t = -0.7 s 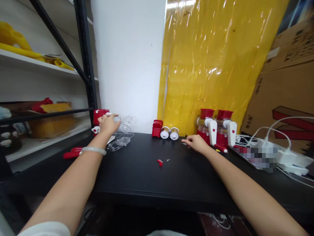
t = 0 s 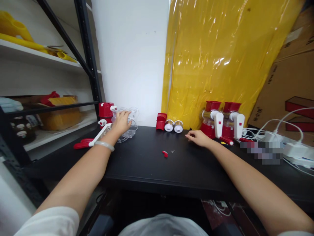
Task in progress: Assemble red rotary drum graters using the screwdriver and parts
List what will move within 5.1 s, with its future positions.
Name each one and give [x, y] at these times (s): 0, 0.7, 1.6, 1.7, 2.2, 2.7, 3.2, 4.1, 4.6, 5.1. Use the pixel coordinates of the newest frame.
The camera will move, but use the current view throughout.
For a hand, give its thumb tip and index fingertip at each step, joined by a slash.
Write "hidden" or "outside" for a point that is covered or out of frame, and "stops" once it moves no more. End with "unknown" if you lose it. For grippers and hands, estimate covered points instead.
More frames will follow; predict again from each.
clear plastic grater housing: [130, 117] [133, 118] [162, 128] [163, 129] [166, 130] [167, 129] [168, 130] [167, 130] [194, 112] [194, 121]
white crank arm with red grip: [96, 139] [96, 139] [96, 139] [96, 139] [96, 139] [96, 139] [96, 139] [96, 139] [98, 126] [101, 112]
left hand: [132, 120]/[132, 112] [133, 118]/[132, 118] [155, 125]/[154, 122] [156, 126]/[155, 123] [160, 130]/[159, 123] [160, 130]/[155, 116] [162, 138]/[160, 120] unknown
right hand: [185, 136]/[187, 139] [186, 136]/[187, 139] [182, 134]/[180, 129] [180, 135]/[178, 128] [179, 137]/[175, 130] [179, 137]/[176, 134] [179, 137]/[177, 136] [174, 137]/[178, 121] [194, 112]/[206, 103] [189, 123]/[201, 116]

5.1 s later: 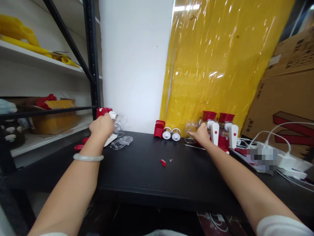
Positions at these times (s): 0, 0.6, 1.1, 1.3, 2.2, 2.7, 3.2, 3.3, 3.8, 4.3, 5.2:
white crank arm with red grip: [110, 121] [128, 128] [147, 136] [154, 141] [156, 144] [156, 142] [157, 139] [158, 138] [154, 137] [161, 149] [160, 151]
small red plastic latch: [163, 163] [163, 163] [163, 163] [163, 163] [163, 163] [163, 165] [163, 158] [164, 155] [168, 139] [165, 143] [164, 148]
left hand: [118, 119]/[111, 121] [137, 121]/[134, 119] [154, 137]/[149, 139] [158, 143]/[152, 144] [159, 149]/[156, 144] [155, 148]/[158, 137] [157, 142]/[159, 130] [157, 141]/[159, 129] [156, 130]/[156, 133] [165, 139]/[165, 150] [164, 141]/[163, 161]
right hand: [188, 131]/[199, 126] [189, 133]/[198, 127] [170, 149]/[170, 150] [170, 158]/[170, 158] [170, 158]/[170, 157] [164, 170]/[161, 165] [163, 159]/[163, 159] [164, 155]/[163, 156] [171, 140]/[169, 140] [169, 144]/[168, 145] [166, 150]/[166, 151]

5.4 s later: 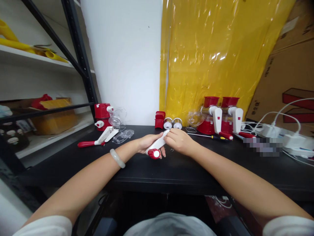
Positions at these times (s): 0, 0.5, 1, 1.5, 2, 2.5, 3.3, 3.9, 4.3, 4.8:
left hand: [164, 132]/[165, 151] [164, 131]/[166, 148] [164, 132]/[166, 148] [165, 133]/[166, 149] [166, 133]/[166, 148] [164, 130]/[163, 151] [164, 130]/[163, 150] [167, 136]/[166, 146] [166, 137]/[166, 146] [166, 137]/[168, 138]
right hand: [165, 140]/[166, 142] [167, 138]/[166, 139] [167, 140]/[164, 139] [166, 141]/[162, 138] [167, 143]/[162, 139] [166, 142]/[164, 138] [165, 142]/[165, 142] [164, 144]/[162, 135] [166, 141]/[163, 134] [167, 138]/[165, 127]

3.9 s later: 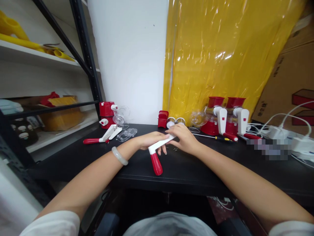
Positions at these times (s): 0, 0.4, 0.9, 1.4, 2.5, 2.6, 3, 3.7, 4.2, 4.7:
white crank arm with red grip: [161, 142] [162, 141] [162, 137] [160, 130] [164, 132] [165, 131] [165, 129] stops
small red plastic latch: hidden [168, 135] [170, 132] [164, 126] [166, 130] stops
left hand: [171, 135]/[170, 145] [170, 136]/[169, 145] [169, 136]/[172, 138] [165, 132]/[166, 129] [164, 136]/[165, 125] stops
right hand: [168, 143]/[166, 134] [169, 140]/[167, 133] [171, 137]/[169, 126] [176, 137]/[176, 135] [174, 139]/[173, 140] [172, 137]/[172, 138] [170, 135]/[171, 136] [169, 135]/[170, 136] stops

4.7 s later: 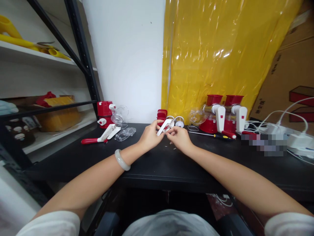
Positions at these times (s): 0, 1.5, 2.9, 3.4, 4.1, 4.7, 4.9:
white crank arm with red grip: [164, 127] [165, 127] [164, 132] [165, 133] stops
left hand: [164, 134]/[164, 122] [165, 134]/[164, 124] [168, 136]/[163, 123] [169, 138]/[164, 124] [168, 136]/[166, 125] stops
right hand: [166, 135]/[167, 135] [167, 134]/[169, 137] [171, 130]/[174, 119] [169, 133]/[172, 121] [169, 133]/[172, 122] stops

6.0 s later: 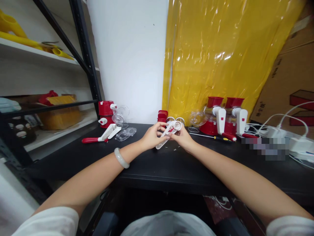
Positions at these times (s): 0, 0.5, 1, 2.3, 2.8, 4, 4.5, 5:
white crank arm with red grip: [167, 134] [166, 135] [165, 135] [166, 134] [170, 130] [169, 125] [167, 128] [167, 129]
flat white crank cover plate: [114, 132] [114, 132] [116, 131] [136, 110] [169, 136] [175, 127] [174, 128] [174, 129]
left hand: [170, 139]/[168, 127] [169, 135]/[169, 129] [118, 131]/[115, 127] [135, 111]/[133, 106] [172, 138]/[171, 138] [173, 135]/[173, 130] [169, 134]/[167, 118] [170, 134]/[169, 122]
right hand: [168, 134]/[172, 125] [170, 129]/[170, 126] [170, 129]/[172, 128] [170, 128]/[172, 127] [170, 133]/[173, 123] [172, 126]/[176, 120] [170, 129]/[174, 124] [169, 132]/[170, 124]

